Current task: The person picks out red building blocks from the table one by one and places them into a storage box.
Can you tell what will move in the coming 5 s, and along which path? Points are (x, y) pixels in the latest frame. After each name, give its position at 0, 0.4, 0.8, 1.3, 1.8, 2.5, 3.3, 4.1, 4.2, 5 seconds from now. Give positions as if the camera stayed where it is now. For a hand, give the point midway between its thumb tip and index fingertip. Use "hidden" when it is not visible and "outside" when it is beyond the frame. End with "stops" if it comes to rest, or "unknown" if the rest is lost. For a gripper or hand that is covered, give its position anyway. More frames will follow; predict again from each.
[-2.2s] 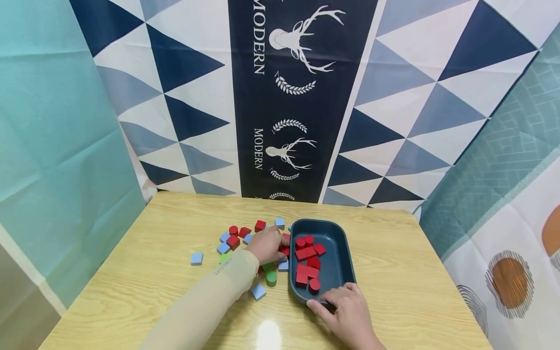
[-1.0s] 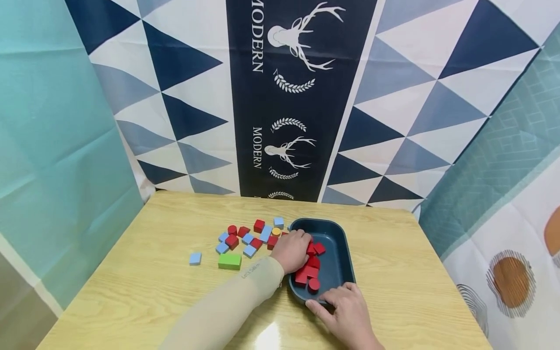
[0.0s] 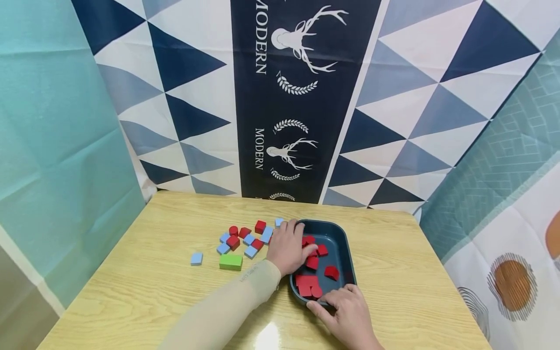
red cube block: (286, 237) (286, 237) (286, 237) (286, 237) (286, 241) (289, 221) hidden hidden hidden (314, 257)
left hand: (318, 236) (305, 227) (301, 229) (291, 234) (297, 241) (300, 225) (325, 250) (320, 247) (321, 248) (310, 235)

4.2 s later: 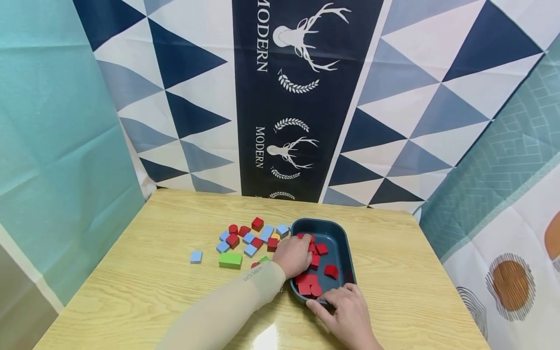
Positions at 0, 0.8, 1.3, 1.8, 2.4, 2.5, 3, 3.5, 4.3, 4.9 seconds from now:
red cube block: (272, 244) hidden hidden hidden (305, 252) stops
red cylinder block: (255, 264) (255, 264) (255, 264) (255, 264) (255, 264) (255, 264) (255, 264) (250, 275) hidden hidden
left hand: (321, 248) (310, 235) (294, 246) (286, 244) (316, 251) (309, 243) (255, 242) (262, 278) (321, 266) (321, 272)

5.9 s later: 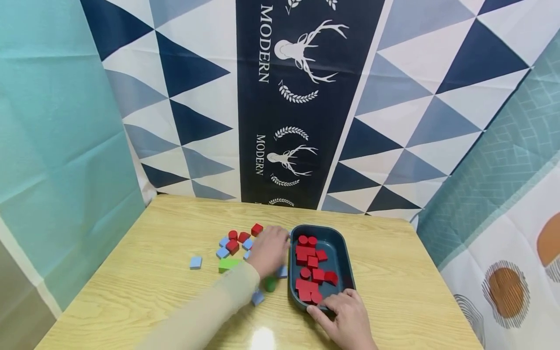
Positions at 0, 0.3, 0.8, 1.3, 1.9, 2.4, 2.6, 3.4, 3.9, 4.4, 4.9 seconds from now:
flat red square block: hidden hidden (264, 248) (301, 252) stops
red cube block: (256, 229) (256, 229) (256, 229) (256, 229) (256, 229) (256, 229) (256, 229) (306, 253) (341, 269) (334, 269) (327, 269)
left hand: (296, 244) (270, 247) (274, 245) (311, 254) (310, 261) (310, 249) (287, 233) (283, 225) (352, 270) (343, 273) (343, 274)

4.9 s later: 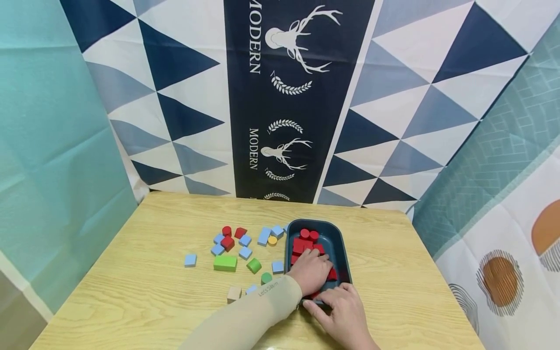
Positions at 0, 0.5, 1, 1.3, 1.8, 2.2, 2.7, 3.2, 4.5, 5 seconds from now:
red cube block: (227, 243) (227, 243) hidden hidden hidden (320, 259) (321, 262) hidden (331, 286) (331, 286)
left hand: (340, 269) (274, 225) (242, 229) (245, 236) (279, 233) (333, 262) (334, 264) (342, 270) (294, 229) (260, 232)

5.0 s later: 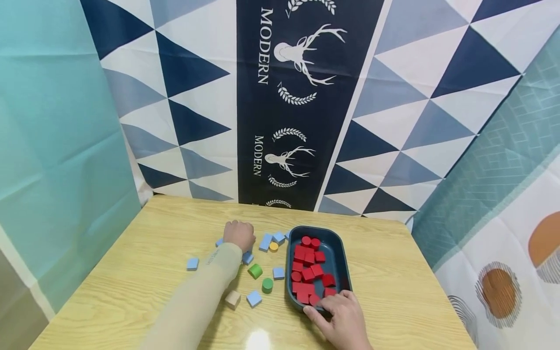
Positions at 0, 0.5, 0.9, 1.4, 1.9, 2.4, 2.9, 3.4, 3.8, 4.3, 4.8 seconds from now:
left hand: (261, 237) (259, 233) (320, 244) (336, 282) (336, 285) (336, 286) (336, 285) (336, 279) (309, 250) (250, 222) (244, 237)

